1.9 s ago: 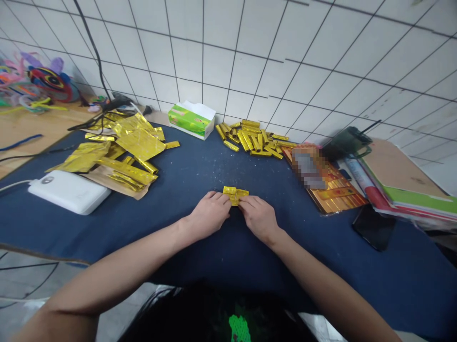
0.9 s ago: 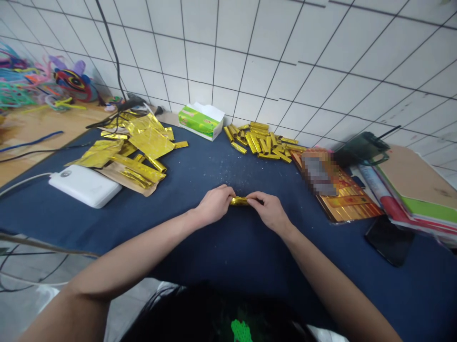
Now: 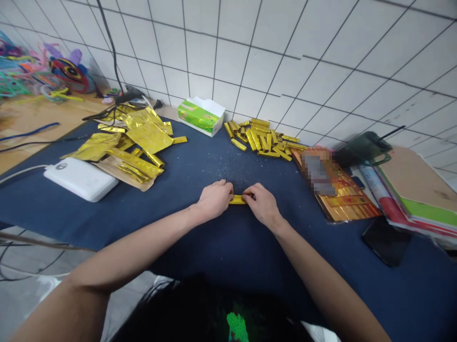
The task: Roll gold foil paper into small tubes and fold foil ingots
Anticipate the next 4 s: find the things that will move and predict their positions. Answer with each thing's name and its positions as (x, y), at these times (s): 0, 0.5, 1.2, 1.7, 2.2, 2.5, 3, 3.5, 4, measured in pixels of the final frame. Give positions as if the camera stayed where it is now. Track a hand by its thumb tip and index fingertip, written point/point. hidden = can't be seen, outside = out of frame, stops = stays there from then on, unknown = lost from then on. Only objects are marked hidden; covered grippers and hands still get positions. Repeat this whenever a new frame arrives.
small folded gold foil paper: (238, 199) (238, 200) (237, 182) (235, 184) (235, 188) (234, 192) (235, 204) (236, 201) (234, 199)
left hand: (230, 195)/(230, 197) (230, 195)/(231, 197) (245, 183)/(239, 182) (244, 183)/(239, 181) (242, 177)/(238, 183) (240, 172)/(237, 183) (242, 183)/(238, 189) stops
right hand: (246, 196)/(243, 198) (245, 198)/(243, 198) (248, 189)/(245, 197) (238, 191)/(243, 204) (238, 195)/(244, 209) (237, 195)/(243, 210) (235, 198)/(244, 209) (236, 196)/(241, 209) (234, 197)/(237, 208)

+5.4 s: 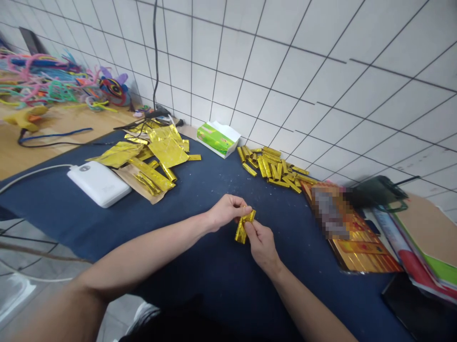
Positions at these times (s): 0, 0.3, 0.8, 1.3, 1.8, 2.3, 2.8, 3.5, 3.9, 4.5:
small folded gold foil paper: (244, 226) (246, 223) (246, 226) (244, 230) (247, 228) (267, 210) (252, 216) (250, 211) (247, 214) (246, 228)
left hand: (256, 210)/(248, 216) (255, 215)/(244, 215) (254, 226)/(245, 226) (249, 229)/(241, 231) (248, 225)/(241, 228) (238, 208)/(238, 212) (247, 199)/(245, 220) (245, 205)/(248, 203) (246, 204)/(244, 206) (250, 217)/(248, 221)
right hand: (246, 223)/(242, 232) (248, 222)/(245, 233) (257, 217)/(257, 233) (254, 217)/(259, 233) (260, 213)/(265, 229) (280, 205)/(279, 219) (267, 217)/(261, 217) (259, 214)/(254, 220) (253, 218)/(249, 222) (248, 222)/(255, 236)

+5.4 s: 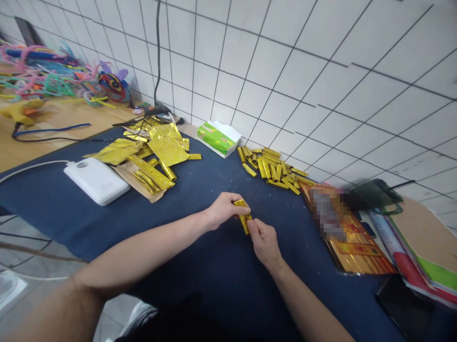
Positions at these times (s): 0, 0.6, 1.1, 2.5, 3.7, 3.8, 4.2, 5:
left hand: (254, 213)/(248, 213) (248, 210)/(242, 213) (250, 218)/(246, 226) (246, 210)/(239, 213) (252, 214)/(245, 211) (251, 212)/(243, 211) (248, 197)/(241, 207) (250, 204)/(243, 205)
right hand: (249, 222)/(255, 237) (255, 216)/(259, 233) (256, 215)/(257, 231) (258, 218)/(259, 235) (251, 218)/(253, 234) stops

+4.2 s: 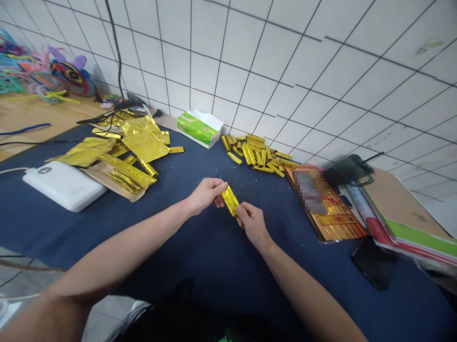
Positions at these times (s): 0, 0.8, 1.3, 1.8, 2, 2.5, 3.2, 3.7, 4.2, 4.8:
small folded gold foil paper: (230, 199) (230, 196) (230, 199) (238, 206) (237, 201) (239, 203) (235, 204) (233, 202) (233, 202) (236, 207)
left hand: (231, 185)/(226, 195) (234, 191)/(228, 194) (228, 187)/(223, 191) (236, 216)/(231, 218) (238, 206)/(233, 211) (236, 207)/(232, 214) (231, 196)/(226, 205) (230, 194)/(224, 201) (225, 204)/(226, 199) (222, 210)/(223, 210)
right hand: (235, 206)/(236, 219) (235, 205)/(234, 219) (240, 202)/(239, 217) (248, 195)/(247, 206) (244, 198)/(245, 209) (246, 199)/(245, 214) (248, 197)/(250, 213) (244, 199)/(242, 207) (240, 204)/(238, 201) (242, 217)/(238, 217)

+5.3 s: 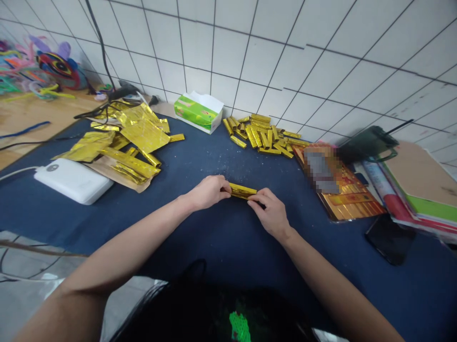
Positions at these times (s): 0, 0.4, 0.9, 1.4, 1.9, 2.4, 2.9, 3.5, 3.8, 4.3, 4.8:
left hand: (228, 194)/(230, 196) (228, 191)/(228, 194) (228, 190)/(225, 192) (230, 189)/(224, 192) (230, 189)/(225, 186) (248, 224)/(246, 201) (248, 231)/(244, 200) (245, 234)/(243, 201) (245, 232)/(243, 201) (238, 213)/(244, 201) (238, 209)/(241, 199)
right hand: (251, 199)/(247, 201) (249, 198)/(248, 200) (250, 195)/(250, 202) (249, 198)/(251, 201) (250, 197)/(256, 180) (250, 196)/(254, 182) (253, 199)/(252, 197) (250, 205)/(247, 196) (250, 205)/(248, 197) (241, 220)/(241, 217) (238, 222)/(240, 220)

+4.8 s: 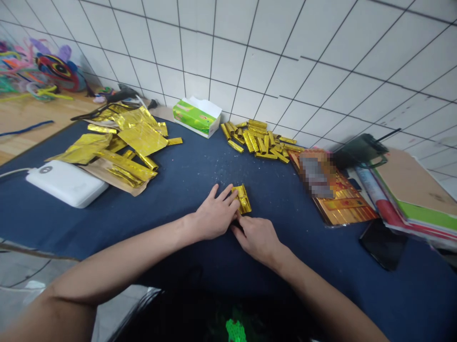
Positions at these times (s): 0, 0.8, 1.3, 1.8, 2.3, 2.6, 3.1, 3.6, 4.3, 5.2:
left hand: (235, 214)/(238, 203) (236, 219)/(239, 197) (239, 221)/(238, 192) (233, 205)/(236, 194) (230, 204)/(241, 199) (233, 203)/(239, 202) (234, 209)/(234, 210) (231, 212)/(236, 212) (227, 209)/(239, 207) (227, 205)/(230, 201)
right hand: (234, 226)/(237, 224) (234, 228)/(234, 215) (236, 227)/(233, 213) (231, 230)/(232, 214) (254, 205)/(247, 204) (249, 208)/(242, 206) (243, 215)/(236, 214) (244, 210)/(237, 212) (244, 203)/(241, 205) (243, 201)/(241, 203)

